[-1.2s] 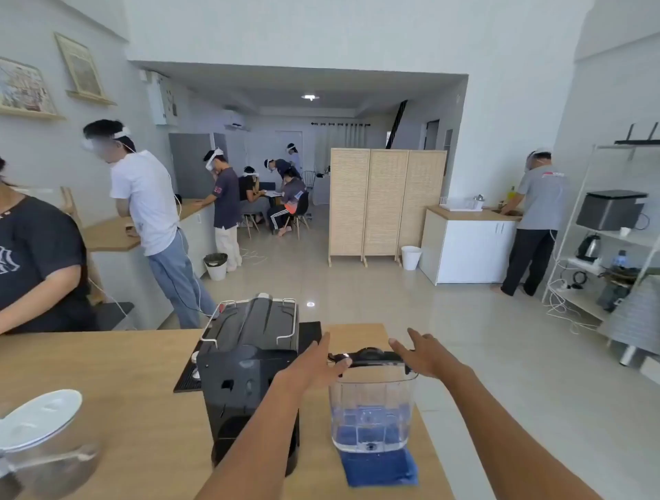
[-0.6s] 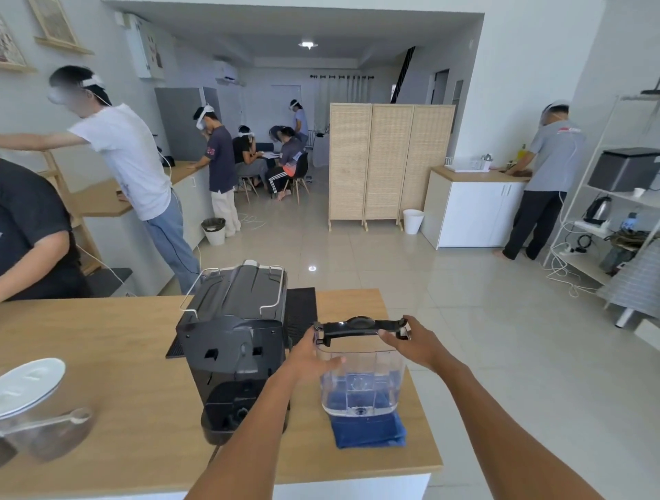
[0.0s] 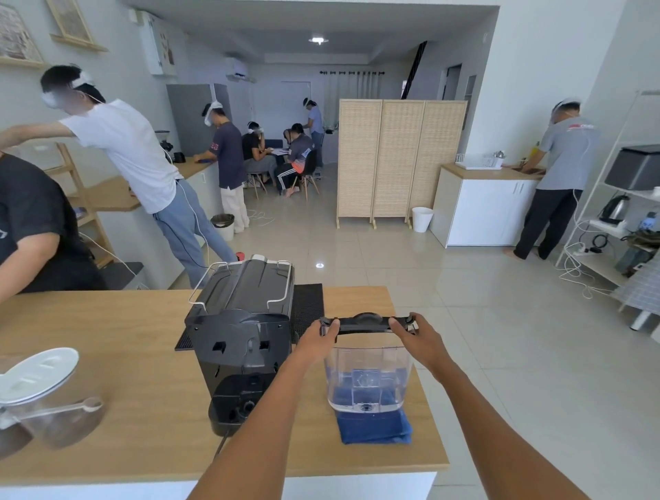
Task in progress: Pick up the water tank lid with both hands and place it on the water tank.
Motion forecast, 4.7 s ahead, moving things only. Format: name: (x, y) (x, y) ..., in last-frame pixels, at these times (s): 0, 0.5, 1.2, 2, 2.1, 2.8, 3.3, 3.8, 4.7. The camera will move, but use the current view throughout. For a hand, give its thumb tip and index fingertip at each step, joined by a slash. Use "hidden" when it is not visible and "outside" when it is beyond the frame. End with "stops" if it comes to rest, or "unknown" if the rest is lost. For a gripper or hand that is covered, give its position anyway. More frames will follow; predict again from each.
black water tank lid: (366, 324) (368, 323) (369, 327) (369, 328) (368, 328) (370, 330) (372, 331) (370, 341) (370, 335)
left hand: (338, 319)/(327, 320) (338, 323)/(322, 310) (333, 323)/(325, 308) (336, 327)/(324, 298) (336, 328)/(325, 298) (332, 326)/(329, 308) (343, 318)/(345, 317) (353, 352)/(342, 317) (345, 341)/(342, 313)
right hand: (391, 319)/(401, 320) (391, 326)/(399, 315) (404, 328)/(412, 304) (416, 319)/(413, 307) (419, 314)/(412, 309) (407, 303)/(400, 317) (410, 317)/(402, 319) (415, 357)/(403, 338) (395, 347)/(395, 314)

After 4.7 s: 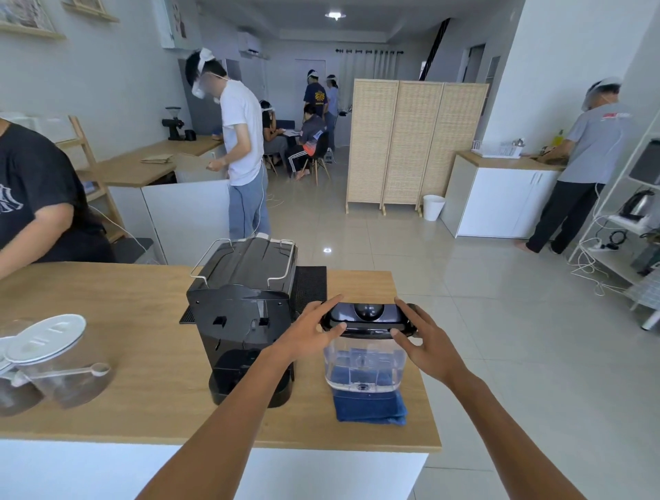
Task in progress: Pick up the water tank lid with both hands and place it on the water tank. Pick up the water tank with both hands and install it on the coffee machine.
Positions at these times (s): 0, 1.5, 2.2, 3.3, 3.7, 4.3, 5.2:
black water tank lid: (369, 318) (369, 315) (369, 314) (266, 311) (240, 302) (236, 302) (234, 308)
clear plastic water tank: (365, 361) (365, 361) (366, 355) (261, 361) (225, 347) (220, 342) (220, 343)
left hand: (344, 322)/(342, 294) (347, 328)/(344, 297) (352, 348)/(342, 299) (241, 352)/(222, 298) (211, 333)/(189, 284) (208, 327)/(184, 284) (208, 333)/(189, 291)
right hand: (394, 331)/(396, 298) (393, 330)/(395, 301) (388, 354)/(400, 306) (291, 358)/(310, 289) (263, 343)/(290, 283) (253, 343)/(284, 290) (245, 343)/(283, 298)

